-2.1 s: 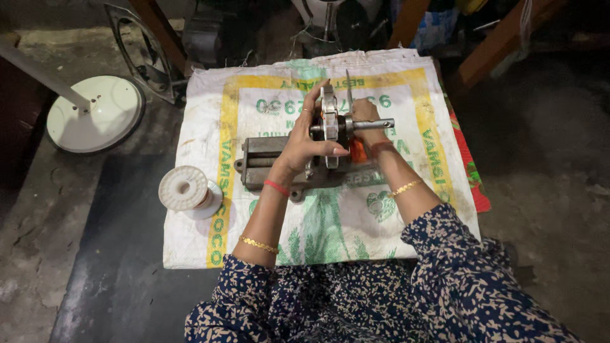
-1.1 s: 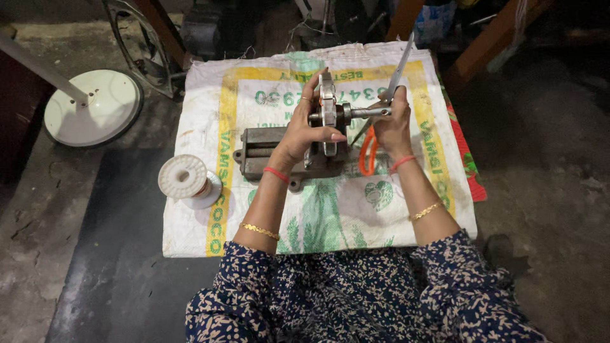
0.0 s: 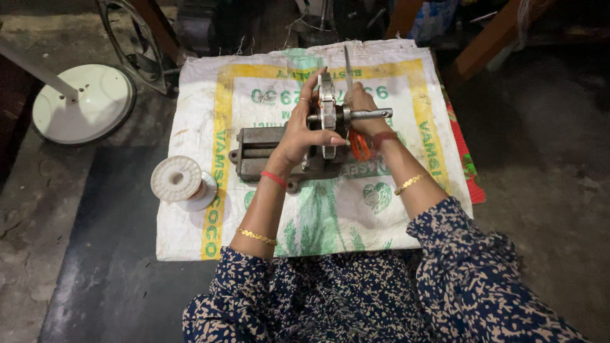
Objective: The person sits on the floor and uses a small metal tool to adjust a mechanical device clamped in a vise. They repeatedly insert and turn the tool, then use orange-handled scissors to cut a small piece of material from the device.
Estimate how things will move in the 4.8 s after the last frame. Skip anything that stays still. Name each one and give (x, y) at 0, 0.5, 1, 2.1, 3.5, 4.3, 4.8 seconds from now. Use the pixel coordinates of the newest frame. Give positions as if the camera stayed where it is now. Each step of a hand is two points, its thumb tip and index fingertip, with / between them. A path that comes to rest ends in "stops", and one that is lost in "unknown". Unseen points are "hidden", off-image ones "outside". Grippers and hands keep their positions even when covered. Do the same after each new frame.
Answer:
orange-handled scissors: (354, 112) (348, 120) (398, 107) (361, 191) (357, 173) (357, 167) (356, 195)
left hand: (337, 142)/(321, 68) (337, 143)/(321, 70) (336, 143)/(322, 69) (337, 144)/(322, 71) (337, 143)/(326, 70) (338, 144)/(326, 72) (321, 172)/(290, 110)
right hand: (342, 103)/(351, 98) (339, 117)/(341, 116) (388, 105)/(391, 99) (351, 206)/(354, 201) (352, 192)/(349, 188) (357, 181)/(348, 180) (357, 222)/(359, 218)

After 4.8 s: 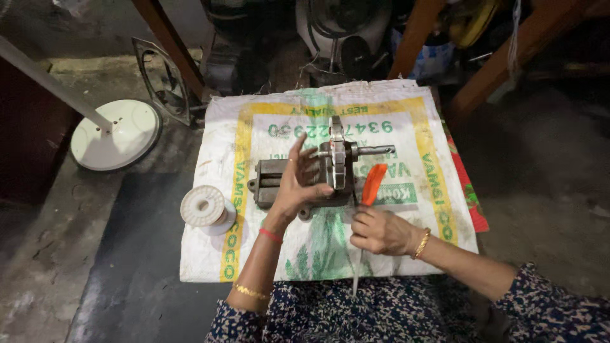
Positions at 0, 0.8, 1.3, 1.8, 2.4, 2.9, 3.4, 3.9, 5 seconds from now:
orange-handled scissors: (364, 215) (403, 176) (402, 169) stops
thin copper wire: hidden (313, 167) (317, 167) (319, 172) (315, 181) (313, 190) (322, 214) (309, 172) (317, 153)
left hand: (332, 193)/(304, 136) (303, 171)/(310, 170) (310, 179)/(316, 174) (314, 183)/(319, 177) (309, 194)/(313, 185) (305, 205)/(306, 196) (318, 250)/(325, 240) (314, 159)/(319, 156) (313, 151)/(320, 156)
right hand: (364, 242)/(366, 238) (385, 198)/(387, 172) (379, 193)/(384, 175) (381, 192)/(384, 177) (379, 194)/(383, 180) (334, 188)/(343, 167) (321, 181)/(319, 169) (306, 207)/(302, 197) (320, 161)/(321, 155)

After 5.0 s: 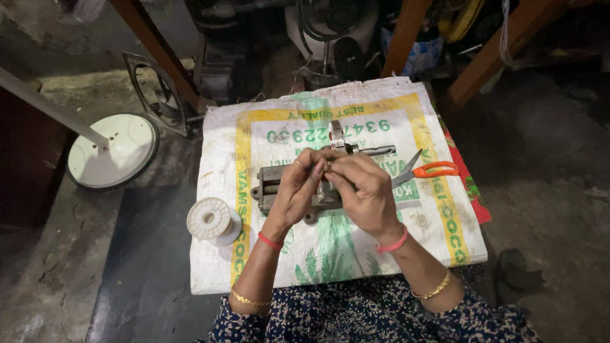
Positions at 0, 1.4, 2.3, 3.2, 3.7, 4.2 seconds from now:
thin copper wire: (325, 167) (339, 148) (326, 145) (326, 145) (324, 157) (322, 161)
left hand: (321, 165)/(328, 169) (319, 148)/(321, 151) (309, 139)/(316, 142) (305, 144)/(309, 147) (301, 155)/(305, 161) (297, 172)/(300, 178)
right hand: (329, 174)/(330, 168) (351, 145)/(358, 150) (348, 130)/(356, 138) (349, 133)/(355, 139) (350, 139)/(353, 141) (357, 132)/(360, 132)

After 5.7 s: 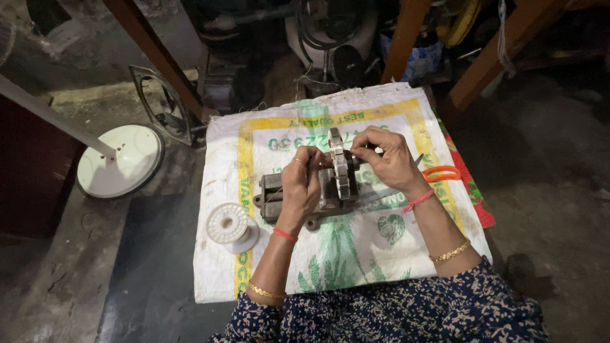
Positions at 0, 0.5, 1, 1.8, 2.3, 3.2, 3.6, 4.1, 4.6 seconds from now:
white spool of copper wire: (232, 228) (232, 228) (232, 228) (232, 228) (232, 228) (245, 225) (247, 223) (250, 228) (243, 221)
thin copper wire: (336, 156) (326, 148) (323, 154) (318, 190) (314, 197) (261, 208) (270, 178) (268, 195) (223, 223)
left hand: (317, 155)/(320, 157) (309, 141)/(314, 146) (305, 151)/(308, 156) (309, 188)/(313, 195) (309, 205)/(311, 207) (254, 210)/(253, 209) (265, 176)/(264, 172) (263, 206)/(269, 202) (220, 227)/(219, 223)
right hand: (353, 152)/(357, 150) (347, 137)/(350, 139) (347, 145)/(349, 144) (329, 163)/(343, 140) (334, 180)/(317, 164) (323, 187)/(328, 183) stops

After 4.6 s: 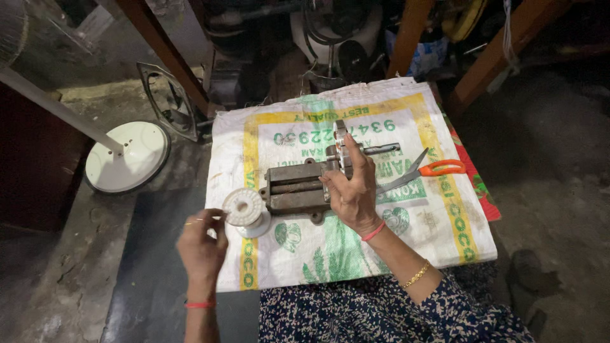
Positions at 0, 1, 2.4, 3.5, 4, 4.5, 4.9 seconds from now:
thin copper wire: (225, 212) (197, 138) hidden (223, 183) (233, 127) (276, 156) (302, 173)
left hand: (221, 216)/(220, 212) (189, 144)/(182, 129) (211, 219)/(211, 206) (220, 183)/(225, 184) (226, 134)/(239, 138) (206, 226)/(208, 213) (275, 290)/(282, 268)

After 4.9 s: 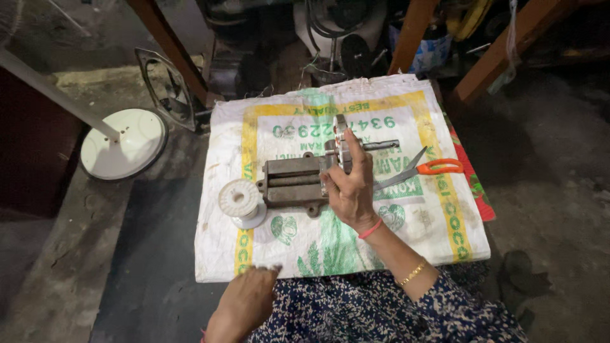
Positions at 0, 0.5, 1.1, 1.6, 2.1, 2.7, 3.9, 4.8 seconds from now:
thin copper wire: (303, 169) (328, 187) (326, 178) (320, 153) (337, 138) (337, 141) (334, 131) (324, 176)
left hand: (272, 286)/(280, 264) (335, 173)/(331, 160) (314, 186)/(314, 186) (315, 153)/(323, 153) (322, 136)/(326, 142) (320, 139)/(324, 142) (318, 132)/(312, 143) (313, 188)/(314, 186)
right hand: (322, 176)/(328, 176) (306, 240)/(303, 224) (338, 175)/(331, 164) (328, 163)/(330, 161) (344, 129)/(347, 133) (349, 133)/(355, 138) (349, 126)/(354, 129) (346, 167)/(337, 158)

